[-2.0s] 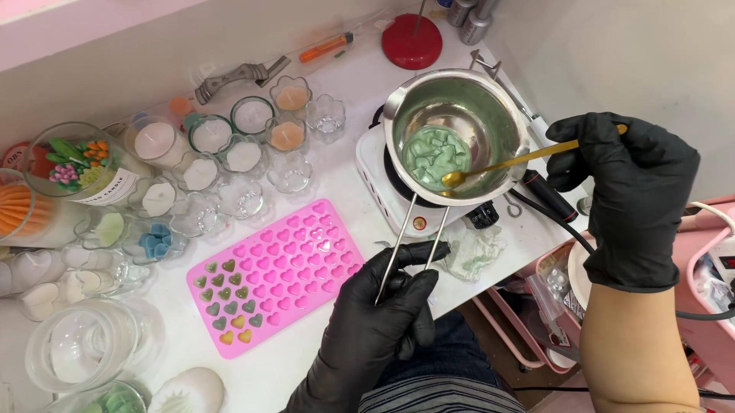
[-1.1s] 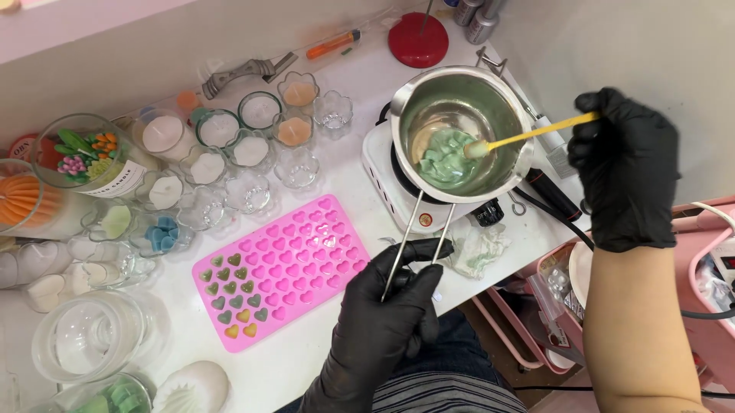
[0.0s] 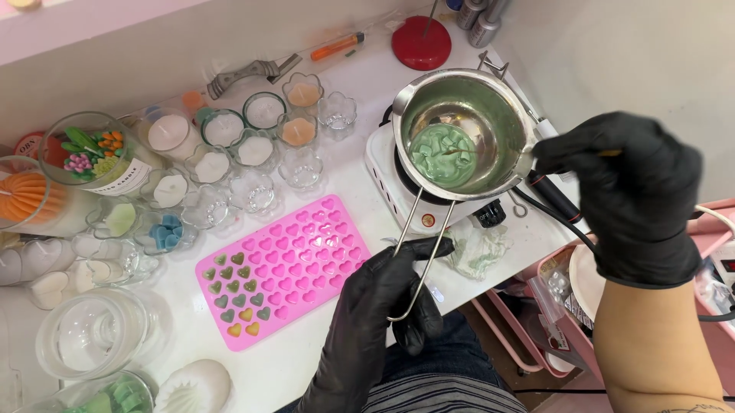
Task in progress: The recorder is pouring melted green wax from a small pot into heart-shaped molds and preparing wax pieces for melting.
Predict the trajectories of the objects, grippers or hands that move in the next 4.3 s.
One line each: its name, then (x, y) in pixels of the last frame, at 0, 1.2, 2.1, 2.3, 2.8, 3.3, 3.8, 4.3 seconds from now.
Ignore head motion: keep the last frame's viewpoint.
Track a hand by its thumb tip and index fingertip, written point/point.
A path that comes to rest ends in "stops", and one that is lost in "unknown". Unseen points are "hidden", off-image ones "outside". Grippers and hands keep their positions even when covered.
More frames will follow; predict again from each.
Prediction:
long gold stirring spoon: (528, 153) (490, 179) (495, 148) (491, 167) (509, 145) (498, 154) (510, 143) (514, 139)
left hand: (406, 258)/(444, 250) (382, 334)/(387, 320) (386, 330)/(376, 312) (385, 330)/(375, 312) (384, 328)/(377, 312) (384, 328)/(377, 309) (384, 328)/(381, 312) (384, 329)/(383, 312)
right hand: (568, 146)/(581, 145) (528, 180)/(522, 164) (528, 147)/(523, 143) (522, 160)/(515, 147) (542, 139)/(555, 142) (521, 155)/(527, 144) (530, 140)/(549, 140) (538, 126)/(552, 130)

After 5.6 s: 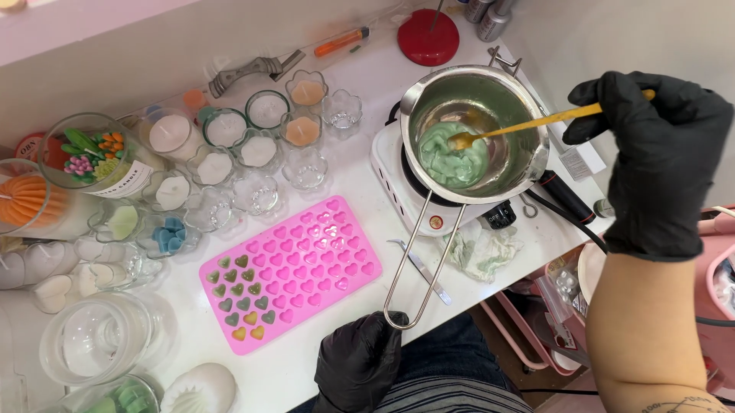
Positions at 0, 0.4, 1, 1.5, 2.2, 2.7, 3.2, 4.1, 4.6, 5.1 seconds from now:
long gold stirring spoon: (549, 119) (553, 117) (555, 106) (531, 117) (528, 109) (536, 115) (540, 114) (512, 132) (533, 145) (537, 139)
right hand: (612, 85)/(596, 92) (603, 72)/(592, 82) (617, 64)/(600, 79) (583, 72)/(563, 88) (580, 60)/(560, 81) (604, 59)/(582, 80) (600, 55)/(578, 78) (543, 110)/(541, 113) (568, 116)/(570, 124) (579, 103)/(574, 117)

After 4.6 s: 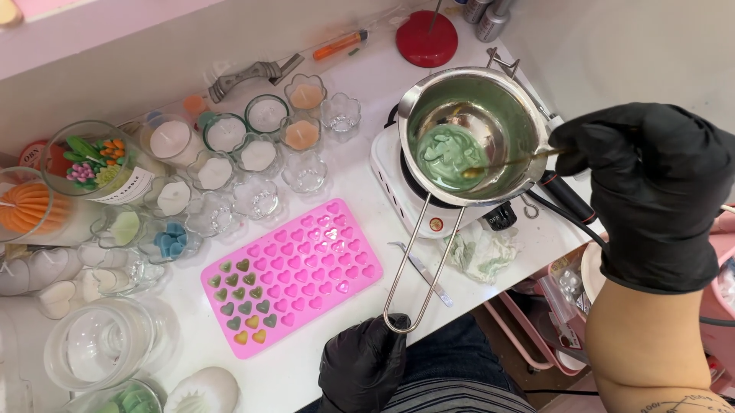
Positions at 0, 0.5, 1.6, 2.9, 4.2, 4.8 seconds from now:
long gold stirring spoon: (540, 155) (544, 149) (546, 160) (523, 174) (514, 164) (508, 162)
right hand: (575, 127)/(577, 135) (587, 114)/(582, 128) (585, 133)/(589, 136) (523, 160)/(545, 151) (515, 163)/(527, 152) (502, 163)/(529, 152)

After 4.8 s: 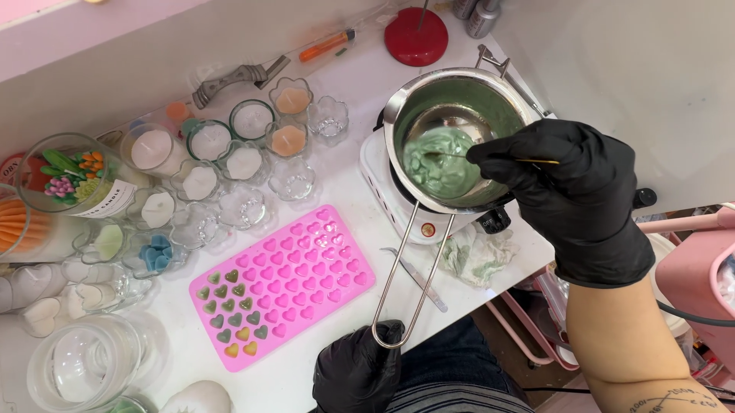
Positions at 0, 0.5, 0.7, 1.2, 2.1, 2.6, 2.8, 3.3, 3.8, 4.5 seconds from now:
long gold stirring spoon: (488, 158) (483, 158) (494, 155) (509, 145) (517, 164) (527, 161) (521, 155) (513, 153) (528, 142) (530, 144)
right hand: (482, 159)/(507, 148) (483, 155)/(491, 145) (488, 157)/(497, 147) (515, 135)/(516, 131) (534, 158)/(546, 149) (534, 155)/(537, 148) (527, 150)/(535, 147) (528, 151)/(540, 142) (533, 136)/(532, 130) (532, 142)/(547, 143)

